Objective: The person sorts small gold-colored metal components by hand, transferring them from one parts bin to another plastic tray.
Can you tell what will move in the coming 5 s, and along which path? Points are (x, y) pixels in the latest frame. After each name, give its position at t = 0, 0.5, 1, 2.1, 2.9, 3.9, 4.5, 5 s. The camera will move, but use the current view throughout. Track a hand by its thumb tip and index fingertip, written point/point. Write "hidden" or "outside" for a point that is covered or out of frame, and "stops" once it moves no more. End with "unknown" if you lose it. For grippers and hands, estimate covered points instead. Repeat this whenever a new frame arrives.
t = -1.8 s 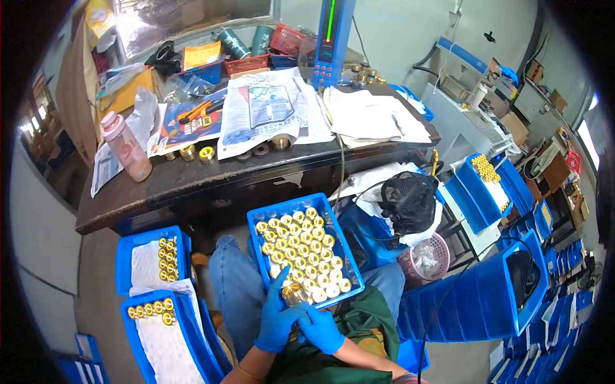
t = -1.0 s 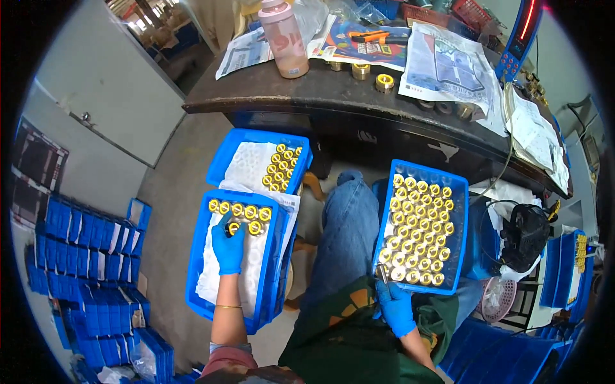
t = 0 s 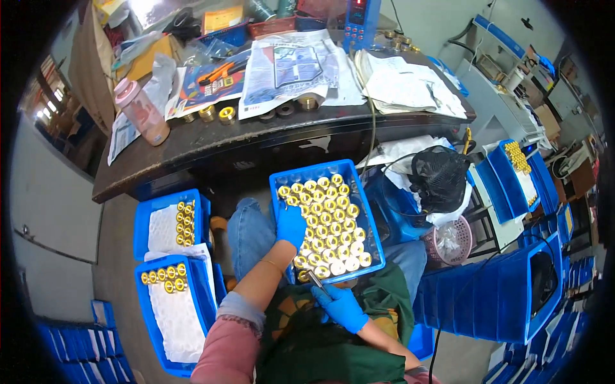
brass threaded fitting: hidden (314, 238) (309, 254) (182, 268) (161, 285) stops
brass threaded fitting: hidden hidden hidden hidden hidden (307, 244) (320, 251) (317, 254)
steel gauge probe: (315, 280) (319, 258) (317, 267) (304, 274) (306, 274) (317, 259) hidden hidden
left hand: (299, 213)/(300, 211) (318, 248)/(322, 232) (318, 262)/(317, 247) (194, 269)/(178, 260) (260, 231)/(258, 224) (313, 255)/(319, 235) (335, 256)/(328, 241) (331, 268)/(319, 232)
right hand: (313, 293)/(313, 295) (316, 270)/(312, 283) (313, 276)/(318, 274) (302, 285)/(307, 295) (307, 286)/(310, 296) (314, 269)/(312, 281) (333, 272)/(335, 272) (317, 277)/(316, 273)

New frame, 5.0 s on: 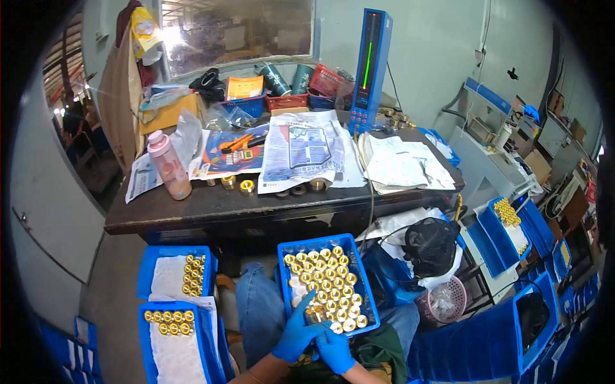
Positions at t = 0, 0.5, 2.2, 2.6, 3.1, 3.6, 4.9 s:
brass threaded fitting: (315, 313) (234, 302) (149, 329) stops
steel gauge probe: hidden (300, 332) (325, 296) (329, 297) (325, 296) (324, 299) (319, 302)
left hand: (328, 325)/(317, 295) (249, 308)/(238, 295) unknown
right hand: (314, 334)/(313, 331) (301, 343)/(305, 347) (326, 304)/(328, 313) (328, 303)/(330, 315) (328, 304)/(329, 315) (325, 306)/(327, 317) (321, 311)/(324, 318)

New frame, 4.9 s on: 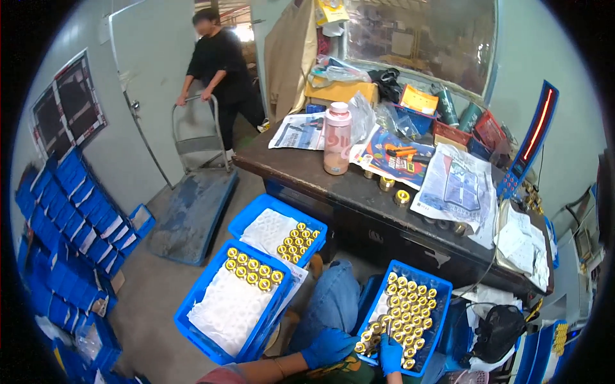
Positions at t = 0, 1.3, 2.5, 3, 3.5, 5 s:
steel gauge probe: (387, 328) (393, 328) (389, 329) (396, 331) (318, 358) (382, 349)
left hand: (354, 348)/(359, 339) (307, 265)/(295, 244) (282, 296)/(287, 285) (334, 297)/(361, 289) (361, 328)/(370, 308) (387, 344)/(395, 328)
right hand: (384, 337)/(380, 344) (388, 334)/(382, 343) (382, 339)/(382, 342) (385, 343)/(384, 339) (320, 363)/(321, 353) (375, 352)/(369, 353)

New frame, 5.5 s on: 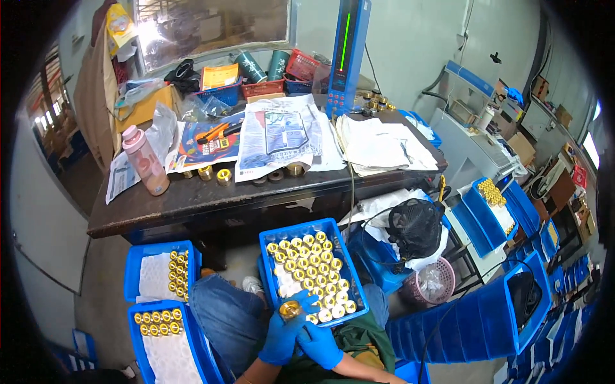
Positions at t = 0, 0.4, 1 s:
brass threaded fitting: (290, 310) (281, 319) (178, 340)
left hand: (303, 315)/(302, 294) (291, 330)/(273, 300) (185, 341)/(161, 325)
right hand: (297, 328)/(299, 325) (287, 336)/(286, 336) (293, 339)/(294, 341)

